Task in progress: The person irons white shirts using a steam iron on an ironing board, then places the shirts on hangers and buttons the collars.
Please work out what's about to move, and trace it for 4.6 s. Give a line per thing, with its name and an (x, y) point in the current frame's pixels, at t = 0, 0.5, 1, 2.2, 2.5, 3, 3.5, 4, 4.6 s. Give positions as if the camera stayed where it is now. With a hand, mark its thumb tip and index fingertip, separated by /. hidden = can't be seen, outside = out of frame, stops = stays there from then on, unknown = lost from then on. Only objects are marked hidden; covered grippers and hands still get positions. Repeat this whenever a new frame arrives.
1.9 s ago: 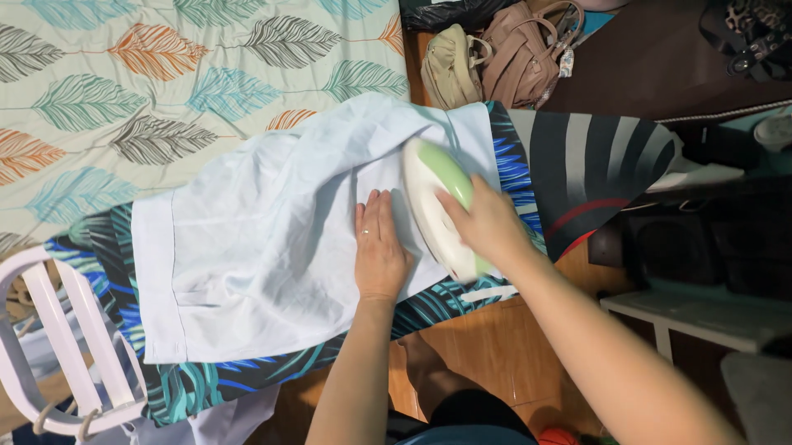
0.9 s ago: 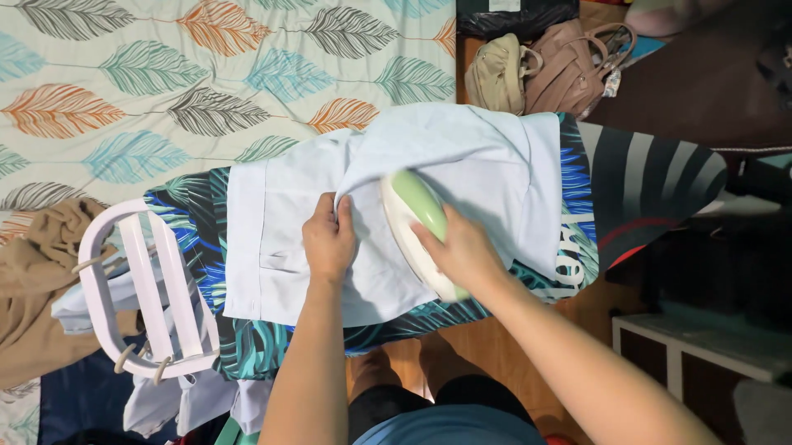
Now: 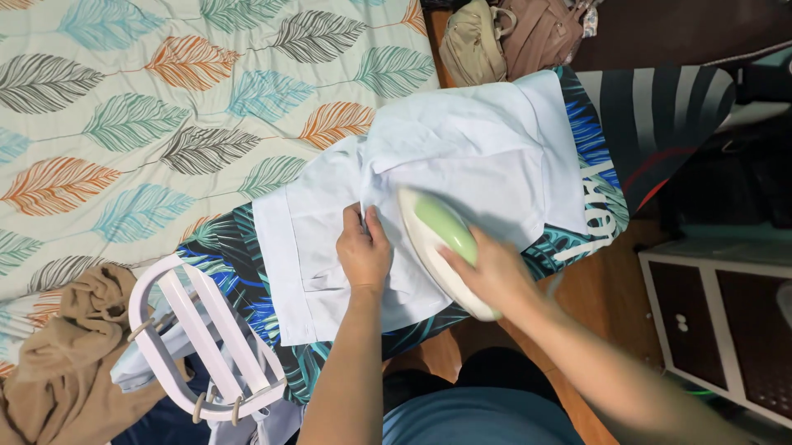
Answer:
white and green steam iron: (445, 250) (414, 214) (414, 201) (520, 205) (416, 226) (471, 218) (350, 242) (380, 253) (301, 284)
white collared shirt: (402, 192) (400, 202) (380, 210) (406, 203) (407, 197) (402, 224) (418, 196) (406, 221) (421, 238)
left hand: (371, 210)/(368, 212) (367, 214)/(362, 215) (359, 211)/(354, 213) (245, 231)/(246, 224) (250, 270)/(252, 261) (249, 274)/(249, 263) (256, 260)/(257, 260) (254, 276)/(252, 275) (274, 302)/(284, 303)
right hand: (438, 247)/(458, 232) (410, 217)/(433, 208) (415, 204)/(441, 201) (531, 218)/(548, 201) (421, 248)/(443, 224) (465, 233)/(471, 206) (361, 260)/(382, 234) (388, 272)/(408, 247) (303, 301)/(334, 267)

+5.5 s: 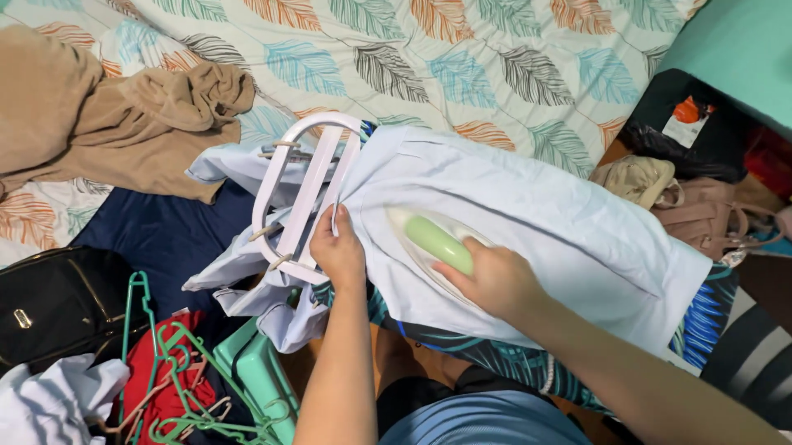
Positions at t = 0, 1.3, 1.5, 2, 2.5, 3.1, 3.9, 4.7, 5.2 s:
white and green steam iron: (439, 251) (492, 257) (580, 299) (543, 288) (490, 308) (530, 276) (441, 261) (417, 247) (433, 242)
white collared shirt: (514, 235) (525, 242) (503, 251) (484, 231) (492, 229) (496, 208) (498, 214) (489, 215) (490, 212)
left hand: (339, 211)/(336, 208) (339, 201)/(334, 202) (337, 202)/(332, 203) (354, 245)/(352, 237) (332, 239)/(337, 241) (341, 234)/(345, 243) (348, 208)/(346, 205) (342, 216)/(335, 204) (340, 220)/(331, 207)
right hand: (431, 267)/(462, 254) (492, 264)/(514, 255) (565, 296)/(583, 291) (551, 301)/(558, 292) (487, 338)/(506, 315) (527, 306)/(537, 287) (442, 278)/(464, 271) (422, 266)/(448, 262) (437, 262)/(460, 252)

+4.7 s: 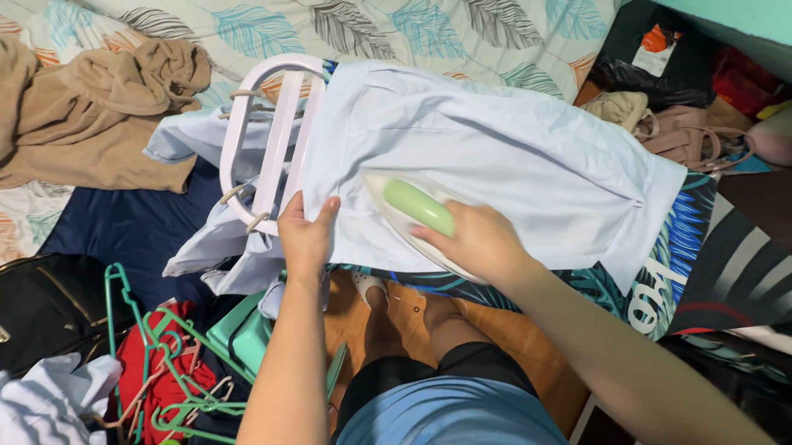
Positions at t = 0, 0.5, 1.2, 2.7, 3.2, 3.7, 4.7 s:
white and green steam iron: (418, 218) (435, 210) (384, 249) (755, 304) (742, 318) (539, 182) (488, 61)
white collared shirt: (489, 173) (489, 170) (475, 168) (475, 146) (592, 144) (632, 88) (597, 22)
left hand: (337, 198)/(329, 187) (336, 203)/(325, 191) (301, 193)/(310, 203) (636, 190)/(625, 181) (600, 207)/(615, 185) (455, 131)/(440, 118) (442, 132)/(435, 115)
right hand: (426, 236)/(453, 228) (441, 229)/(464, 216) (398, 283)/(422, 261) (768, 306)/(764, 321) (754, 330)/(749, 342) (542, 185)/(548, 187) (490, 55)/(508, 61)

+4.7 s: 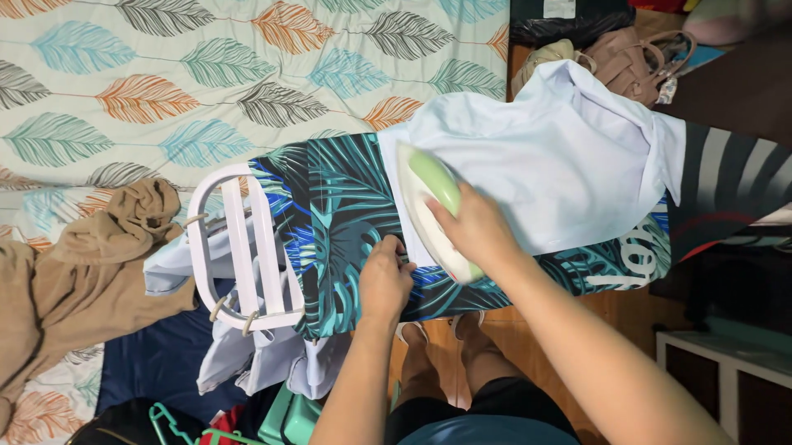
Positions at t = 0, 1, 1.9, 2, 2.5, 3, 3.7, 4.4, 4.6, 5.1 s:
white and green steam iron: (436, 208) (457, 208) (534, 175) (501, 172) (524, 217) (455, 252) (581, 241) (631, 277) (627, 258) (627, 258)
white collared shirt: (526, 167) (556, 181) (565, 167) (575, 171) (553, 174) (544, 165) (518, 189) (549, 293) (541, 276) (492, 367)
left hand: (412, 267)/(401, 254) (411, 280)/(406, 213) (419, 277)/(412, 212) (418, 276)/(415, 211) (421, 262)/(403, 211) (419, 264)/(376, 212) (403, 271)/(388, 230) (431, 302)/(427, 234) (533, 363)/(541, 308) (381, 250)/(390, 230)
right hand: (435, 207)/(455, 199) (464, 204)/(488, 207) (538, 175)/(549, 163) (515, 175)/(530, 166) (533, 218)/(541, 208) (450, 246)/(464, 211) (589, 239)/(604, 241) (647, 226)/(666, 209) (500, 244)/(479, 227) (532, 397)/(508, 384)

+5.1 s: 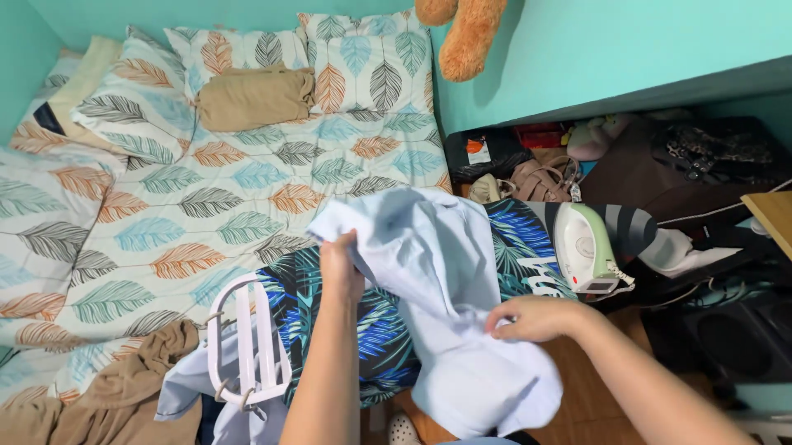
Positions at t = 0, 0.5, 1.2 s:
white collared shirt: (445, 297) (453, 269) (481, 208)
left hand: (362, 235)/(371, 227) (410, 229)/(402, 182) (383, 188)/(378, 182)
right hand: (487, 325)/(474, 327) (463, 200)/(443, 201) (498, 136)/(480, 128)

